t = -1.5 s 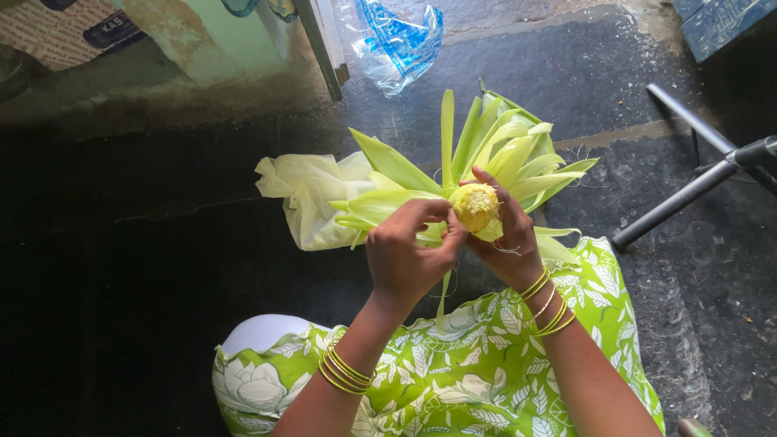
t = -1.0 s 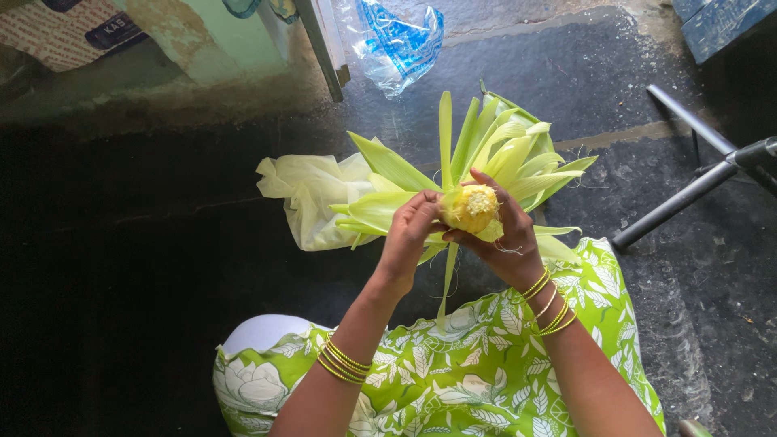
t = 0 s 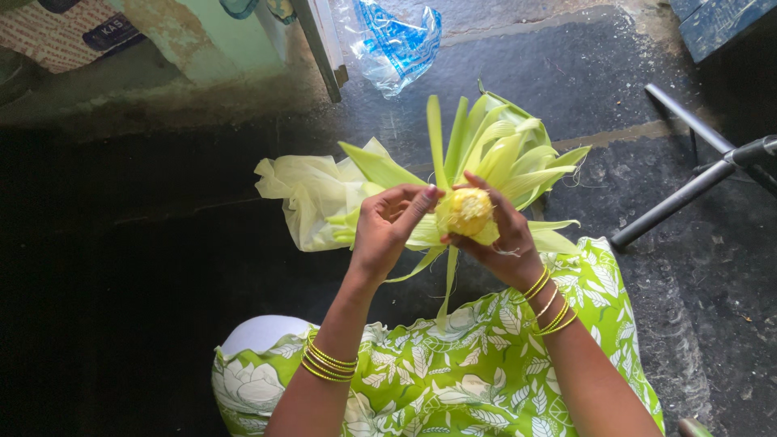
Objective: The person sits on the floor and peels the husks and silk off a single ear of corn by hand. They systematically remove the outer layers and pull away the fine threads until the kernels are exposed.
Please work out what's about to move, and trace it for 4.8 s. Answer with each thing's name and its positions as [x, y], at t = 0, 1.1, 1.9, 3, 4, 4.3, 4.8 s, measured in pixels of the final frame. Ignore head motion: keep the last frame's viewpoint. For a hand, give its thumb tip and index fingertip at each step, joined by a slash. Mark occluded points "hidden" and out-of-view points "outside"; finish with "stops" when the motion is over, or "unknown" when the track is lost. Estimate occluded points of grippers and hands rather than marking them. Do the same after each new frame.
ear of corn with husks: [465, 210] [457, 219] [489, 198] [468, 214] [492, 198] [503, 198] [506, 193]
left hand: [435, 194]/[443, 192] [413, 207]/[422, 212] [351, 188]/[345, 192] [447, 213]/[436, 217] [384, 188]/[374, 195] [364, 186]/[355, 192] [390, 180]/[380, 166]
right hand: [446, 241]/[469, 177] [444, 254]/[455, 189] [471, 222]/[504, 158] [449, 247]/[471, 182] [480, 210]/[513, 165] [498, 208]/[535, 157] [498, 201]/[535, 155]

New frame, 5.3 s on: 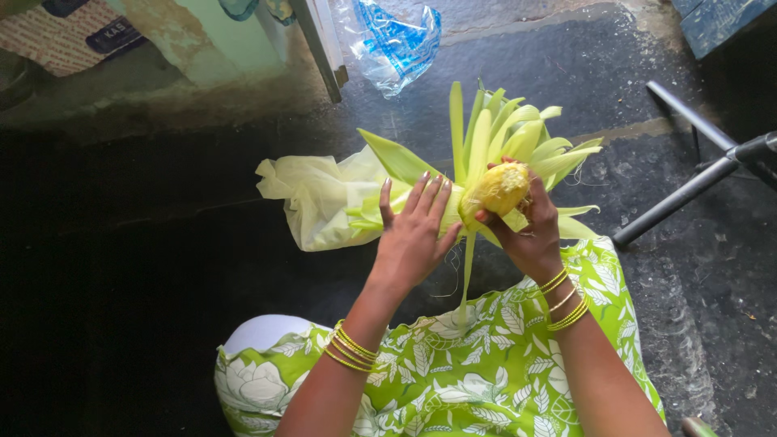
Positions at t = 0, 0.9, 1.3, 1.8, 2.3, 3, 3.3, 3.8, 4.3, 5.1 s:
left hand: [458, 223]/[445, 181] [431, 239]/[433, 192] [424, 239]/[435, 188] [436, 197]/[443, 166] [447, 195]/[444, 180] [471, 214]/[463, 199] [462, 218]/[458, 208] [464, 218]/[462, 206] [446, 240]/[448, 234] [441, 260]/[446, 266]
right hand: [476, 212]/[507, 162] [481, 209]/[509, 159] [483, 206]/[513, 158] [469, 221]/[494, 167] [462, 225]/[497, 170] [466, 223]/[494, 167] [479, 214]/[501, 163] [487, 207]/[505, 164] [491, 203]/[509, 163] [491, 195]/[508, 174]

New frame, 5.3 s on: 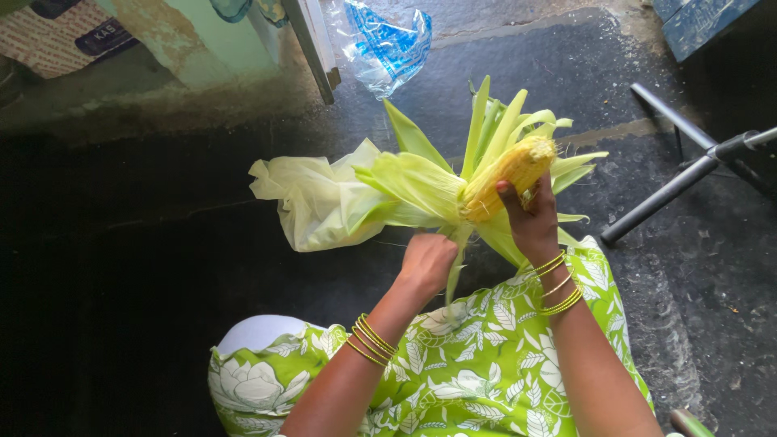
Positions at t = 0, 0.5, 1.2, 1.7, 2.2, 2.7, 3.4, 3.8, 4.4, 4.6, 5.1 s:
ear of corn with husks: [503, 180] [496, 183] [483, 189] [450, 203] [435, 195] [433, 192] [441, 189] [441, 186] [447, 187] [453, 188] [468, 194]
left hand: [441, 260]/[444, 264] [439, 266]/[441, 265] [449, 209]/[453, 184] [467, 228]/[454, 168] [444, 213]/[424, 145] [442, 206]/[408, 136] [446, 205]/[428, 148] [449, 202]/[430, 148] [454, 204]/[435, 145] [458, 208]/[443, 152] [447, 202]/[446, 182]
right hand: [499, 184]/[519, 157] [487, 194]/[506, 165] [480, 205]/[510, 160] [454, 231]/[465, 184] [495, 195]/[493, 183] [567, 163]/[576, 146] [474, 214]/[470, 186] [499, 192]/[497, 180] [572, 170]/[585, 148] [494, 196]/[509, 173] [468, 209]/[491, 161]

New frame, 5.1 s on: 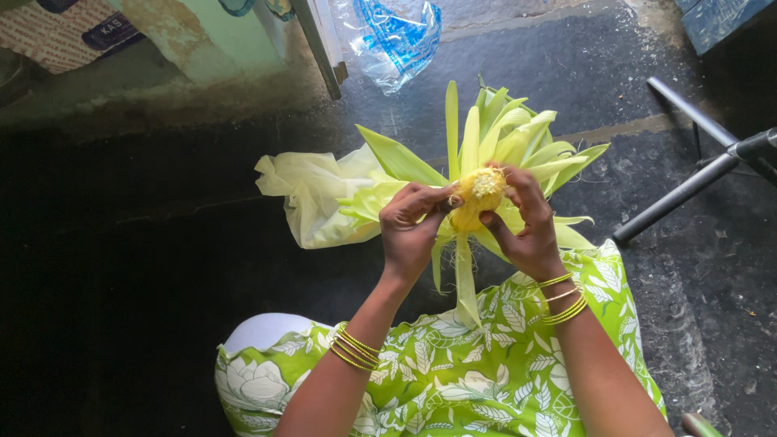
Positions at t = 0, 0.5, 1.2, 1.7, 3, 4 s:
ear of corn with husks: [477, 198] [490, 192] [484, 201] [481, 196] [493, 200] [499, 197]
left hand: [455, 205]/[454, 186] [436, 184]/[431, 182] [471, 220]/[468, 175] [463, 212]/[458, 194] [445, 214]/[453, 198] [408, 214]/[411, 197]
right hand: [477, 213]/[501, 165] [491, 207]/[524, 160] [486, 226]/[509, 172] [472, 230]/[492, 174] [479, 221]/[498, 179] [490, 211]/[512, 164]

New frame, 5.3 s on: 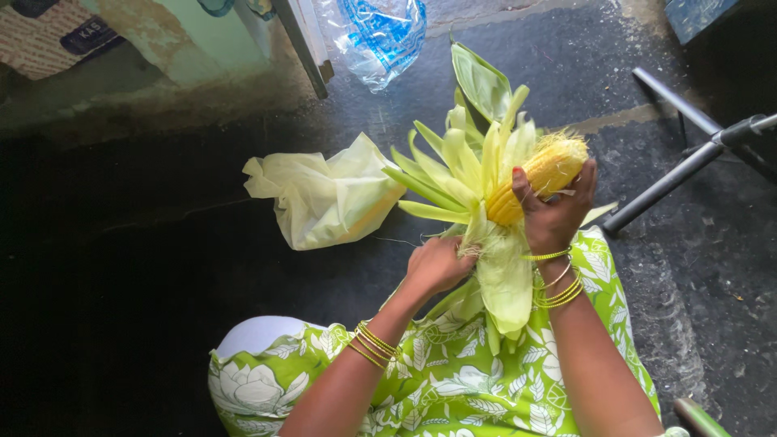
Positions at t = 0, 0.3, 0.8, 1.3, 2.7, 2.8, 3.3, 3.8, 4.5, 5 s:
ear of corn with husks: [527, 185] [525, 182] [509, 184] [482, 189] [483, 194] [488, 193] [476, 199] [470, 222] [495, 193] [479, 200]
left hand: [480, 249]/[471, 245] [461, 255]/[453, 248] [453, 249]/[432, 229] [479, 235]/[454, 159] [429, 199]/[431, 192] [423, 197]/[426, 190] [465, 232]/[454, 158] [441, 223]/[447, 208] [385, 206]/[383, 200] [454, 230]/[452, 176]
right hand: [512, 172]/[556, 159] [500, 175]/[545, 167] [484, 179]/[528, 161] [457, 210]/[503, 154] [466, 218]/[504, 144] [472, 213]/[510, 141] [463, 234]/[487, 148] [466, 253]/[476, 181] [483, 219]/[506, 164] [464, 227]/[481, 172]

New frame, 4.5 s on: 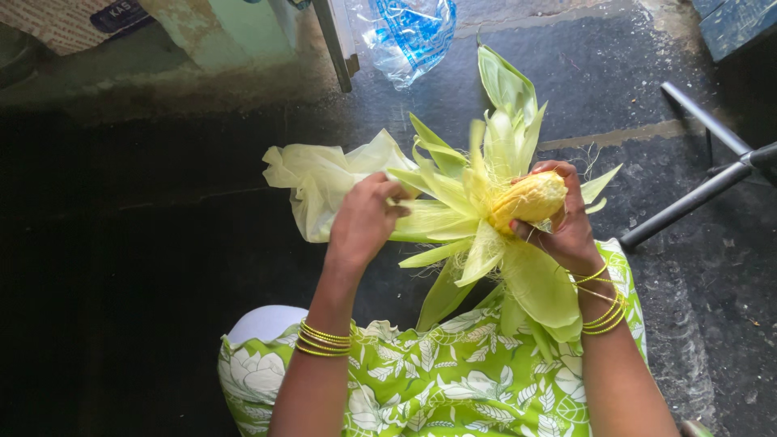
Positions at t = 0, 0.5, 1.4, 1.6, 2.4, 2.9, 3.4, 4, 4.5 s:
ear of corn with husks: [522, 203] [505, 208] [490, 209] [485, 205] [501, 226] [471, 212] stops
left hand: [408, 208]/[406, 201] [483, 237]/[485, 183] [493, 231]/[476, 182] [486, 220]/[473, 175] [488, 244]/[500, 201] [427, 212]/[455, 170] [443, 215]/[461, 171] stops
right hand: [507, 227]/[534, 174] [488, 235]/[509, 180] [507, 225]/[515, 206] [505, 226]/[510, 210] [522, 218]/[527, 211] [557, 176]/[559, 173] [490, 229]/[488, 192] [526, 195]/[519, 185] [508, 217]/[511, 211]

